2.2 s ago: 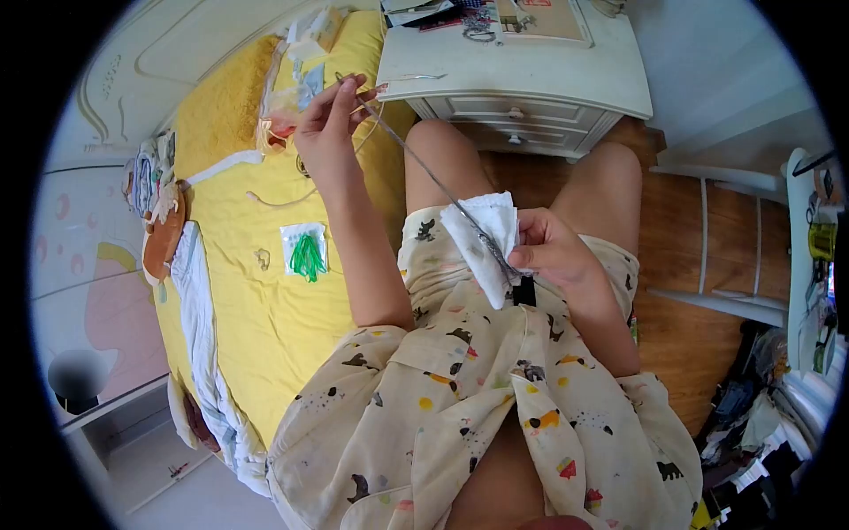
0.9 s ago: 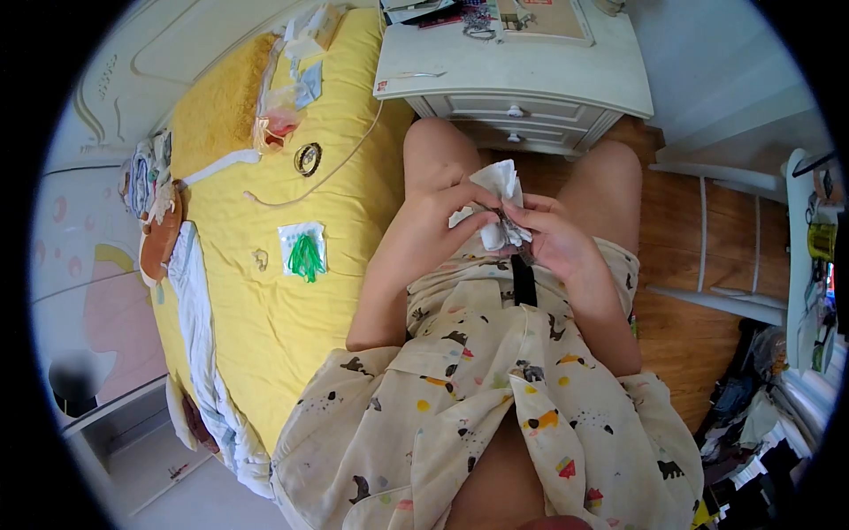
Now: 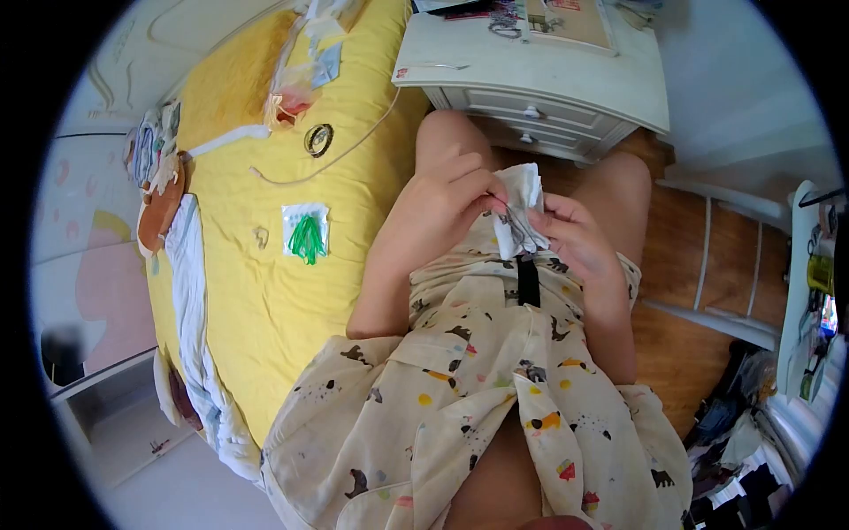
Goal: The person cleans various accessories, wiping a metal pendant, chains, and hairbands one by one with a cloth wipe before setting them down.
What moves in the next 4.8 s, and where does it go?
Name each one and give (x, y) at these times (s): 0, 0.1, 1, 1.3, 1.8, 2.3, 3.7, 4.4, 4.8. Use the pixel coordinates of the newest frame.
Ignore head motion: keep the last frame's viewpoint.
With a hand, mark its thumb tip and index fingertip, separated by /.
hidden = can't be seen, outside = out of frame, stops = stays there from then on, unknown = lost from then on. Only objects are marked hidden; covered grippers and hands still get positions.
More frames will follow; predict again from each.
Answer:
white cloth wipe: (520, 205) (522, 205) (539, 198) (565, 182) (565, 202) (526, 219) (542, 215) (559, 199) (551, 202)
metal pendant on a chain: (515, 228) (516, 228) (537, 219) (541, 228) (556, 215) (516, 191) (523, 211) (508, 168) (529, 170)
left hand: (497, 206)/(496, 197) (496, 207)/(496, 196) (507, 198)/(509, 188) (521, 222)/(526, 212) (540, 198)/(542, 181) (474, 122)/(471, 115) (507, 215)/(525, 196) (478, 181)/(475, 157) (500, 186)/(497, 159)
right hand: (533, 209)/(516, 207) (534, 210)/(517, 207) (555, 204)/(537, 205) (585, 188)/(562, 175) (569, 223)/(553, 194) (536, 241)/(523, 217) (541, 233)/(535, 213) (596, 190)/(559, 171) (583, 196)/(555, 180)

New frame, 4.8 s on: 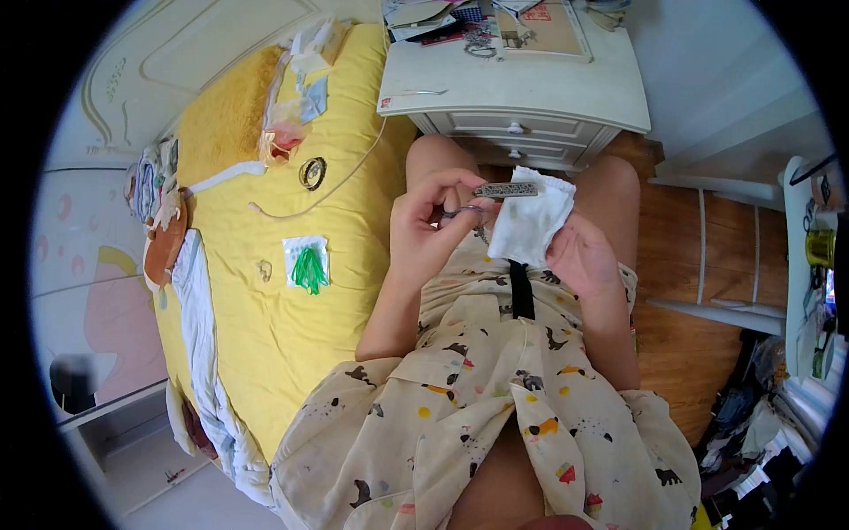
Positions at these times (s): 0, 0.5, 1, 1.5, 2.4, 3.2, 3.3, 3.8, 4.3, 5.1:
white cloth wipe: (532, 217) (525, 220) (535, 227) (541, 226) (554, 229) (567, 240) (561, 234) (553, 232) (540, 262) (547, 264)
metal pendant on a chain: (504, 189) (516, 198) (509, 222) (498, 233) (520, 222) (529, 232) (526, 224) (521, 238) (516, 247) (493, 251)
left hand: (478, 207)/(473, 182) (488, 218)/(492, 194) (493, 240)/(510, 213) (504, 244)/(501, 217) (504, 236)/(504, 211) (513, 241)/(514, 244) (508, 231)/(509, 235) (478, 236)/(495, 230) (486, 238)/(501, 236) (442, 241)/(460, 241)
right hand: (562, 208)/(534, 195) (547, 228)/(528, 203) (533, 222)/(529, 208) (545, 214)/(538, 201) (546, 239)/(546, 210) (569, 235)/(563, 212) (563, 239)/(560, 208) (554, 243)/(546, 204) (531, 263)/(521, 241) (538, 263)/(530, 246)

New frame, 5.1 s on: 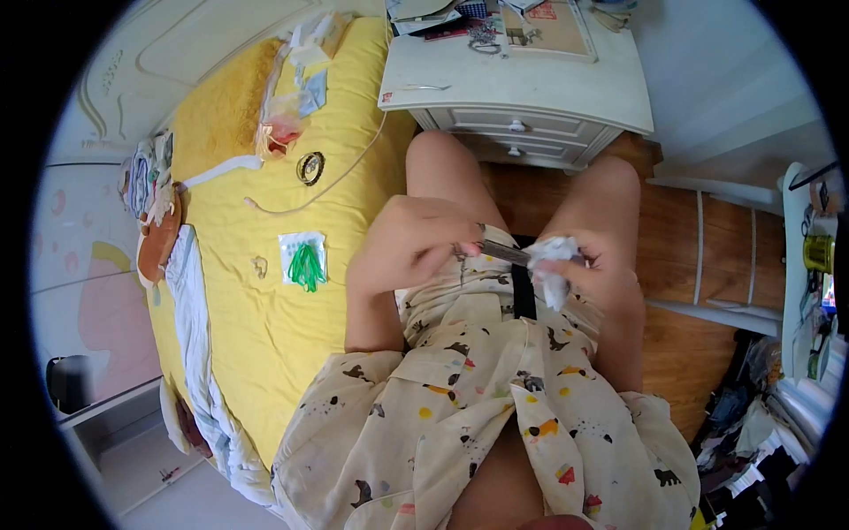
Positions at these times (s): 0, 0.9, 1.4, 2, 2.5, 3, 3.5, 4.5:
white cloth wipe: (554, 265) (530, 260) (524, 265) (566, 254) (556, 275) (518, 280) (546, 228) (506, 174)
metal pendant on a chain: (503, 252) (504, 257) (492, 254) (471, 210) (519, 239) (524, 237) (613, 249) (713, 268)
left hand: (451, 241)/(469, 242) (493, 247)/(504, 246) (472, 245)/(488, 247) (442, 211)/(452, 207) (508, 242)/(514, 235) (528, 239)/(528, 229) (498, 208)/(500, 193) (488, 165)/(489, 168)
right hand: (546, 264)/(538, 247) (521, 269)/(515, 252) (518, 275)/(516, 263) (559, 256)/(554, 250) (552, 288)/(545, 267) (516, 284)/(511, 277) (564, 205)/(537, 202) (710, 275)/(704, 250)

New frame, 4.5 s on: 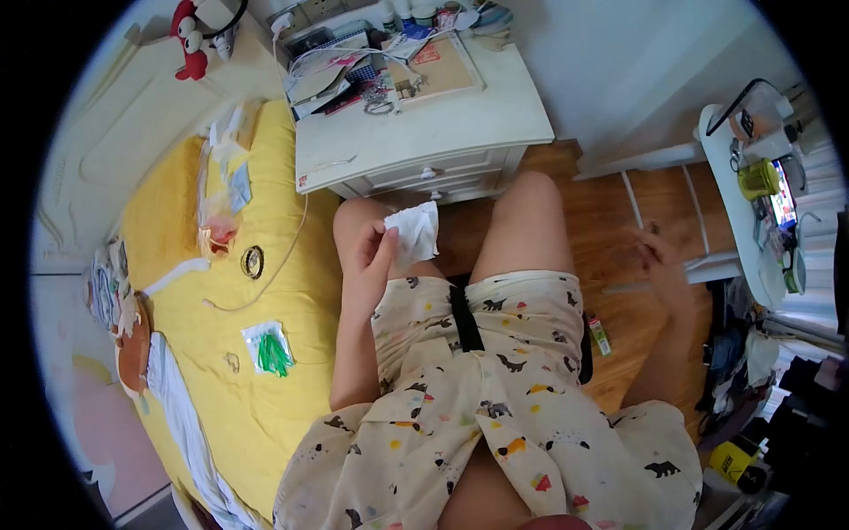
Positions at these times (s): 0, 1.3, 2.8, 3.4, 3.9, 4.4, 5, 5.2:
white cloth wipe: (413, 233) (398, 238) (441, 213) (453, 208) (458, 209) stops
left hand: (394, 230)/(396, 232) (381, 232)/(385, 234) (415, 196)/(409, 195) (380, 113)/(375, 106) (394, 112)/(386, 102) (394, 106)/(389, 108) (397, 108)/(387, 103) (399, 117)/(380, 106)
right hand: (642, 253)/(628, 232) (774, 209)/(774, 208) (468, 200)/(451, 204) (467, 193)/(459, 197) stops

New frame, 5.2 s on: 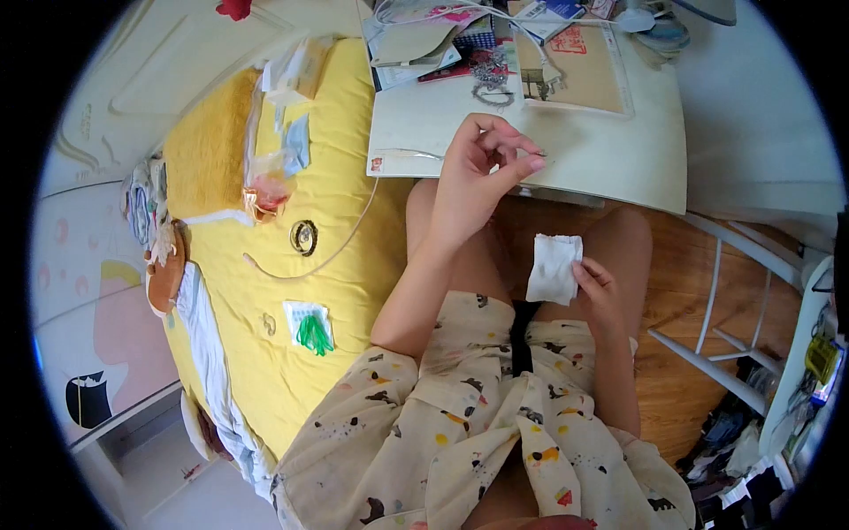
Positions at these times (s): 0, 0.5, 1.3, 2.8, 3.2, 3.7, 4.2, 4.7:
white cloth wipe: (554, 269) (559, 244) (599, 179) stops
small metal trinket: (540, 154) (534, 178) (536, 176) hidden hidden hidden hidden hidden
left hand: (536, 163)/(512, 135) (535, 190)/(506, 162) (538, 187)/(506, 160) (544, 298)/(548, 285) (525, 295)/(531, 277) (501, 192)/(496, 176) (500, 114)/(489, 96) (478, 87)/(457, 80)
right hand: (576, 266)/(566, 261) (584, 243)/(572, 234) (617, 183)/(620, 170) (661, 345)/(671, 336) (617, 372)/(625, 370) (638, 347)/(649, 345) (652, 323)/(661, 318) (654, 320)/(664, 311)

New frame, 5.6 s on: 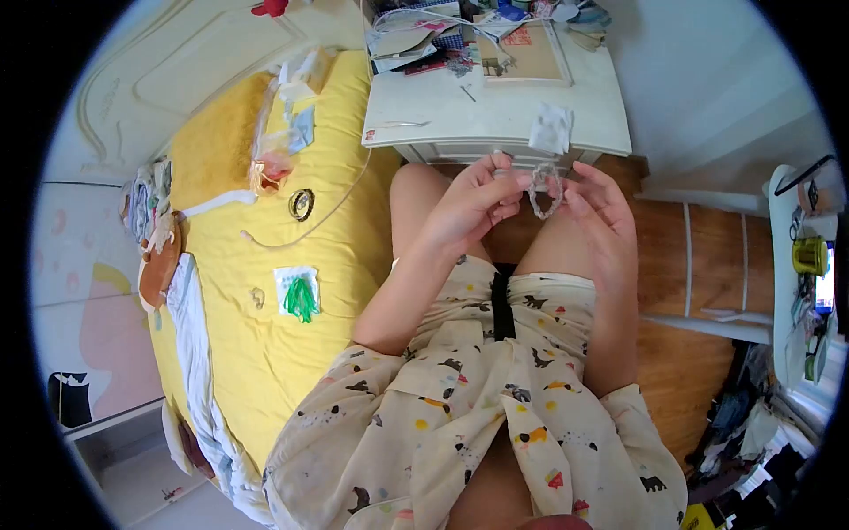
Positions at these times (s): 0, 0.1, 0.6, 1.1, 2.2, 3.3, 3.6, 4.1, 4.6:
clear spiral hair tie: (545, 191) (545, 199) (557, 215) (544, 217) (576, 225) hidden hidden hidden hidden
left hand: (521, 177)/(510, 169) (520, 183)/(511, 176) (519, 211)/(510, 198) (442, 193)/(444, 199) (527, 207)/(528, 190) (513, 181)/(509, 167) (497, 172)/(491, 163) (462, 106)/(449, 93) (450, 64)/(449, 58)
right hand: (571, 198)/(577, 168) (563, 202)/(571, 167) (593, 216)/(596, 183) (663, 221)/(652, 221) (607, 250)/(620, 224) (615, 356)/(619, 357) (627, 322)/(632, 324) (636, 245)/(644, 236) (632, 249)/(634, 246)

